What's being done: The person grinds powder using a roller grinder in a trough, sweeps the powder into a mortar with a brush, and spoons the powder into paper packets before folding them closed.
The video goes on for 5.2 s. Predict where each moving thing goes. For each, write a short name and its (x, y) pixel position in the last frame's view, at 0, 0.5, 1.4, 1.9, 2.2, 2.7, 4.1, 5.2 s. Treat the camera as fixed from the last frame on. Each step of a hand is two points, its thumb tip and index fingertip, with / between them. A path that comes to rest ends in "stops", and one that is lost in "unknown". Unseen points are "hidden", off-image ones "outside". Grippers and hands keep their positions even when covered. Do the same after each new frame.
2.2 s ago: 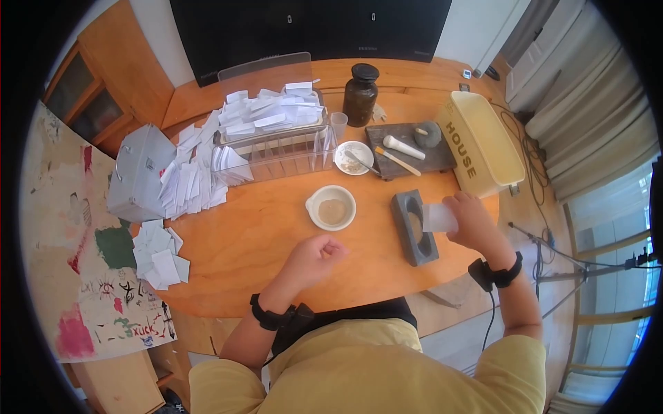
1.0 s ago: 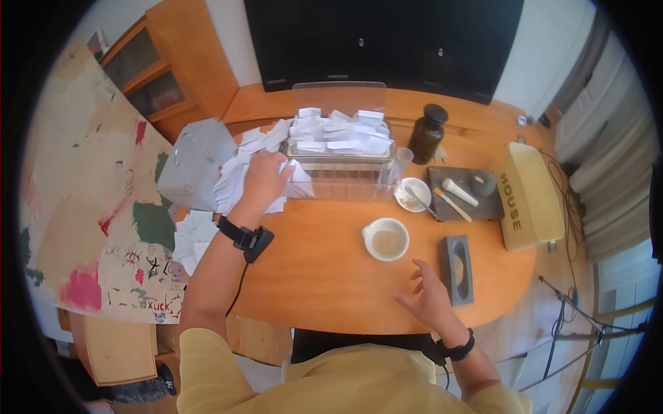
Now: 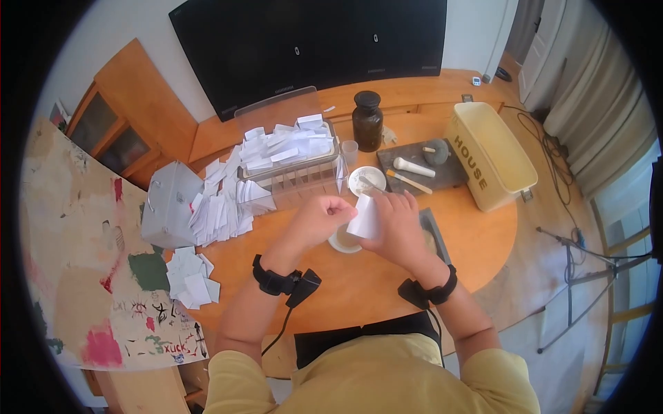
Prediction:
white paper packet: (364, 218) (378, 240) (430, 257) (436, 232) (431, 230) (435, 235) hidden hidden
left hand: (354, 212)/(351, 214) (366, 237)/(362, 229) (423, 267)/(418, 262) (379, 265)/(377, 266) (376, 266)/(375, 268) (379, 268)/(378, 269) (273, 176)/(267, 178) (328, 147)/(319, 147)
right hand: (362, 238)/(375, 195) (383, 259)/(390, 225) (432, 273)/(434, 239) (452, 228)/(447, 224) (445, 224)/(444, 222) (451, 231)/(443, 223) (378, 277)/(391, 250) (366, 278)/(376, 256)

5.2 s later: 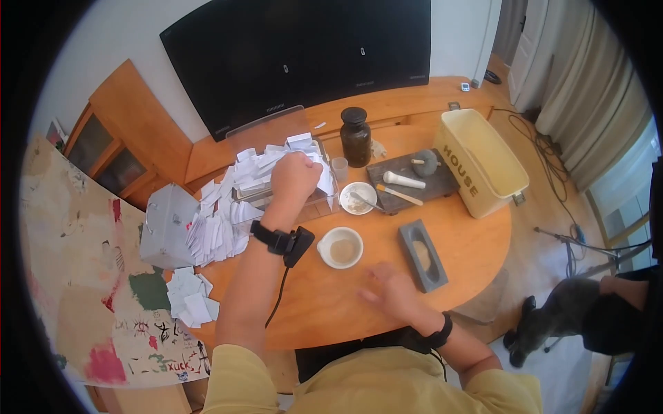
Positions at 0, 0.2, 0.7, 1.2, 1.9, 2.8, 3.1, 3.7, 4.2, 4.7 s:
white paper packet: (324, 178) (344, 205) (364, 254) (365, 248) (341, 246) (351, 240) (350, 241) (192, 225) (205, 218) (212, 216)
left hand: (316, 166)/(307, 166) (328, 202)/(323, 205) (360, 252)/(347, 242) (323, 243)/(319, 245) (301, 264)/(300, 265) (313, 265)/(311, 266) (340, 270)/(337, 268) (182, 227)/(183, 235) (206, 224)/(195, 228) (210, 230)/(208, 223)
right hand: (359, 292)/(368, 270) (353, 256)/(374, 216) (365, 271)/(371, 243) (377, 258)/(376, 238) (352, 238)/(347, 234) (368, 237)/(359, 229) (348, 266)/(365, 233) (339, 298)/(350, 254) (367, 299)/(376, 260) (364, 302)/(375, 263)

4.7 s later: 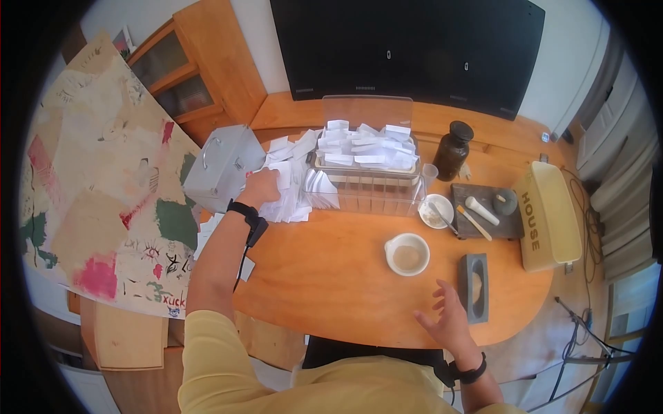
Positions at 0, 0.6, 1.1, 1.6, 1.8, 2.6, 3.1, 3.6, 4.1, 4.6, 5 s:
white paper packet: hidden hidden hidden (420, 197) (420, 197) (413, 218) (402, 257) (406, 280) (433, 267) (416, 250) (414, 250)
left hand: (274, 187)/(273, 179) (289, 183)/(278, 183) (283, 178)/(282, 179) (290, 172)/(286, 175) (397, 191)/(391, 189) (409, 209)/(402, 213) (396, 252)/(386, 251) (404, 278)/(399, 274) (383, 270)/(372, 271) (360, 280)/(355, 282) (359, 280)/(353, 283)
right hand: (416, 316)/(440, 283) (413, 319)/(435, 287) (415, 322)/(437, 290) (412, 324)/(434, 292) (415, 323)/(432, 296) (411, 248)/(442, 210) (401, 277)/(420, 252) (404, 301)/(422, 271) (439, 285)/(449, 260) (432, 244)/(425, 236) (426, 242)/(424, 236)

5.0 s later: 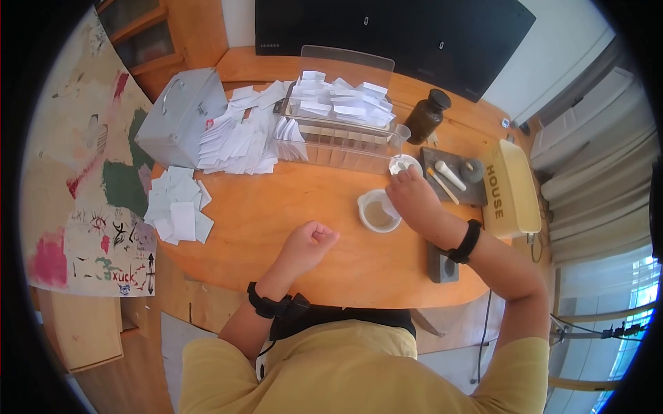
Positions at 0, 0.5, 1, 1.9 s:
white paper packet: (390, 206) (391, 209) (405, 210) (390, 205)
left hand: (336, 236)/(328, 239) (338, 237)/(330, 239) (347, 240)/(339, 241) (356, 217)/(351, 221)
right hand: (405, 198)/(402, 191) (407, 199)/(402, 191) (421, 215)/(418, 198) (389, 215)/(382, 230)

